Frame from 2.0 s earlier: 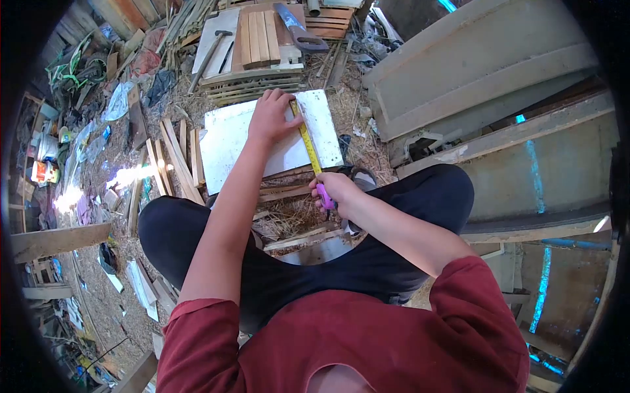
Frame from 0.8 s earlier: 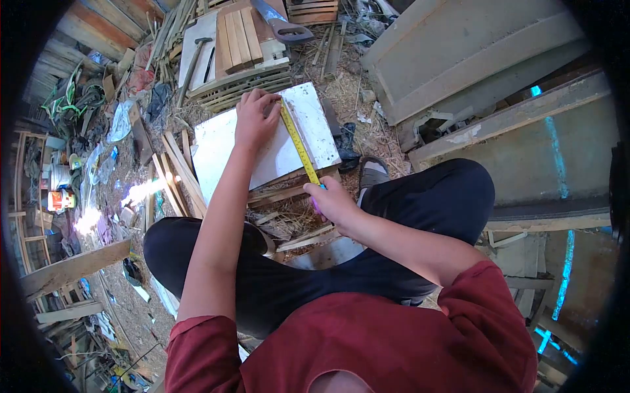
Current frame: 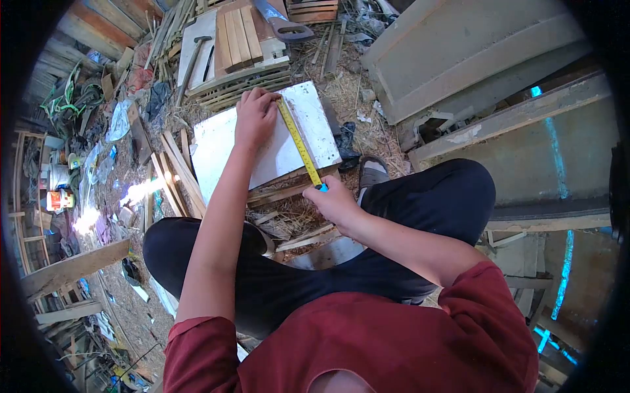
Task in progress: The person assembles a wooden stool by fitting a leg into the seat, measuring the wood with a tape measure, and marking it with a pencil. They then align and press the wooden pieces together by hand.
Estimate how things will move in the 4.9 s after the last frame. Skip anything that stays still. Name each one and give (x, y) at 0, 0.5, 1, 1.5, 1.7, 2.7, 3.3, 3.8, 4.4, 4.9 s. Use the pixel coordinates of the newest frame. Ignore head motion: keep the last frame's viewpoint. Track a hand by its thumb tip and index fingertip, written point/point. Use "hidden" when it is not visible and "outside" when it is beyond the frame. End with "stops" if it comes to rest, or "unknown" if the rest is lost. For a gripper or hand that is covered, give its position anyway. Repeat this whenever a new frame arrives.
right hand: (305, 190)/(312, 188) (306, 191)/(312, 188) (310, 179)/(312, 190) stops

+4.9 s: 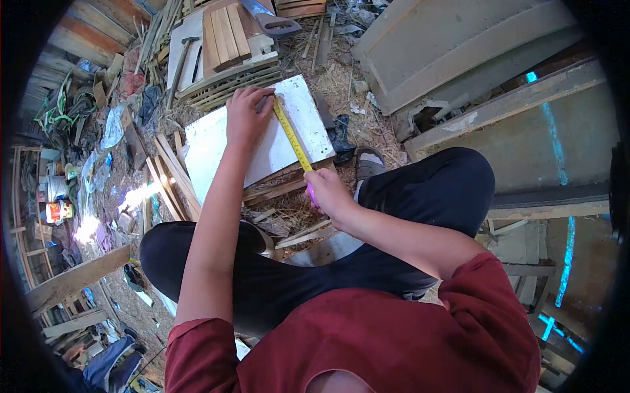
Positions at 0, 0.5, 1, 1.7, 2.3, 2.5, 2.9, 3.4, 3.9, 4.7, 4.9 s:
pink tape measure with yellow blade: (310, 184) (310, 182) (310, 182) (312, 174) (259, 167) (251, 176) (251, 183) (282, 205) (317, 198) (313, 194) (312, 193)
left hand: (272, 98)/(272, 92) (272, 99)/(272, 92) (271, 99)/(271, 92) (246, 89)/(241, 78) (154, 84)/(177, 77) (163, 115)/(180, 119) (209, 133)/(213, 143) (214, 100)/(224, 107) (275, 105)/(264, 103) (273, 100)/(269, 88) (275, 102)/(270, 88)
right hand: (305, 174)/(305, 183) (306, 173)/(306, 183) (306, 174)/(305, 183) (308, 163)/(302, 174) (255, 157)/(251, 165) (245, 164)/(241, 174) (246, 170)/(244, 183) (275, 196)/(273, 200) (314, 192)/(311, 199) (310, 189)/(309, 198) (309, 186)/(308, 195)

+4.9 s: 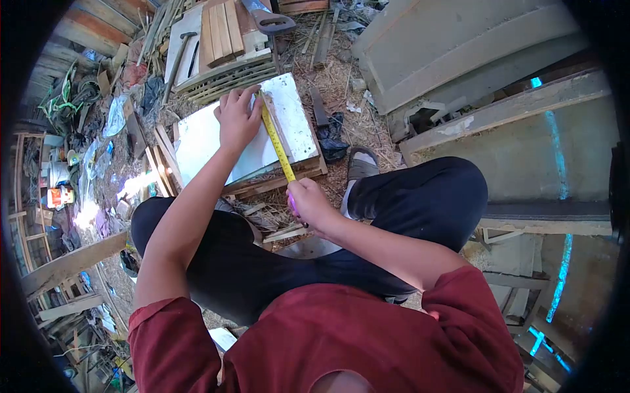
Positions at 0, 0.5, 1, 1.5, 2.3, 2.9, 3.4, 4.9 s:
pink tape measure with yellow blade: (292, 192) (292, 194) (293, 194) (294, 194) (296, 193) (295, 193) (295, 193) (230, 209)
right hand: (290, 185)/(288, 194) (290, 188)/(289, 196) (291, 187)/(290, 197) (292, 188)/(292, 198) (293, 187)/(294, 197) (293, 187)/(293, 197) (292, 187)/(290, 194) (222, 202)/(224, 209)

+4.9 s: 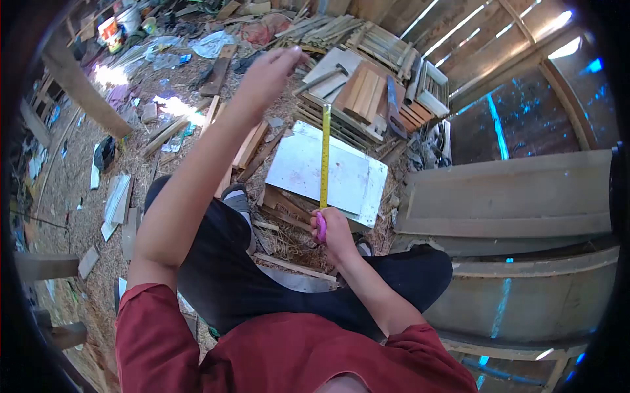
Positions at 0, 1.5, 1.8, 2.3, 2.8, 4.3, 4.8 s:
pink tape measure with yellow blade: (322, 217) (319, 199) (328, 215) (299, 208) (281, 208) (273, 215) (266, 183)
smaller thin white panel: (319, 171) (327, 184) (336, 179) (340, 179) stops
larger stained white board: (372, 194) (372, 194) (278, 174) (287, 169) (289, 156) (285, 160) (289, 147)
left hand: (290, 47)/(305, 58) (308, 140)/(312, 115) (314, 145)/(316, 126) (297, 156)/(316, 125) (295, 133)/(307, 117) (308, 140)/(306, 132) (259, 119)/(254, 118)
right hand: (323, 208)/(314, 213) (321, 193)/(313, 195) (333, 208)/(324, 209) (302, 202)/(292, 204) (284, 200)/(275, 204) (276, 209)/(269, 210) (268, 175)/(262, 179)

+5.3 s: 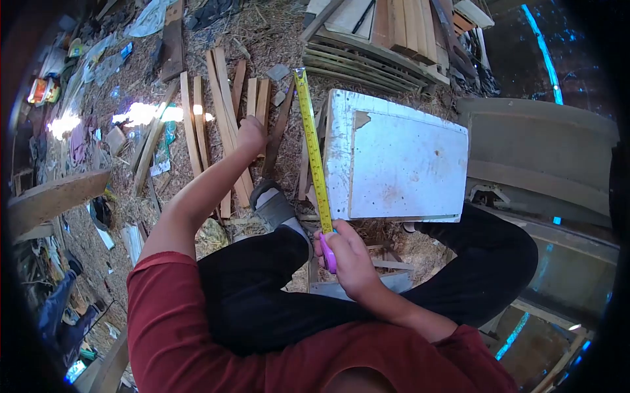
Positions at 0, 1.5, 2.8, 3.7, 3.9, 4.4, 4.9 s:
pink tape measure with yellow blade: (328, 242) (473, 274) (458, 274) (443, 263) (444, 264) (450, 267) (449, 266)
short wooden leg piece: (263, 110) (519, 206) (521, 225) (516, 226) (515, 223) stops
left hand: (268, 142)/(254, 125) (489, 156)/(475, 172) (503, 184)/(491, 185) (499, 211)/(491, 186) (499, 210)/(489, 187) (499, 195)/(484, 188) (497, 195)/(481, 188)
right hand: (326, 234)/(317, 236) (479, 267)/(467, 269) (464, 268)/(453, 270) (451, 256)/(439, 253) (453, 254)/(438, 257) (457, 259)/(446, 262) (455, 259)/(444, 261)

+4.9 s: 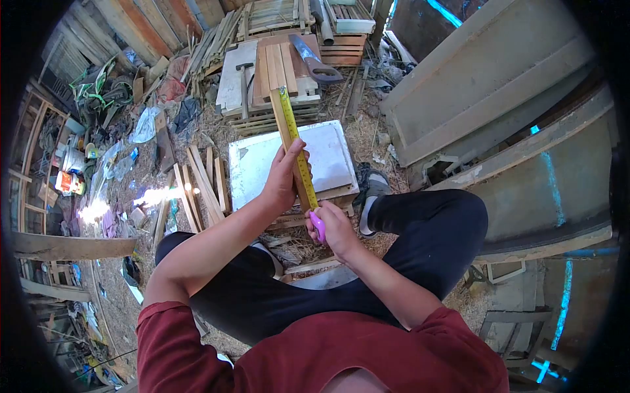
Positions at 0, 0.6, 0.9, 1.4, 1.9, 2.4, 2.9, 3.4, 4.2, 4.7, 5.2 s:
pink tape measure with yellow blade: (316, 217) (318, 218) (320, 216) (346, 210) (349, 212) (350, 218) stops
short wooden leg piece: (288, 147) (288, 149) (288, 150) (296, 160) (298, 157) (300, 162) stops
left hand: (297, 141)/(303, 146) (299, 144)/(303, 148) (298, 142)/(304, 145) (300, 149)/(302, 155) (301, 148)/(296, 145) (299, 148)/(286, 131) stops
right hand: (316, 209)/(308, 215) (317, 207)/(312, 215) (319, 205)/(315, 215) (346, 200)/(337, 208) (349, 203)/(342, 213) (350, 209)/(343, 218) (353, 209)/(348, 216) stops

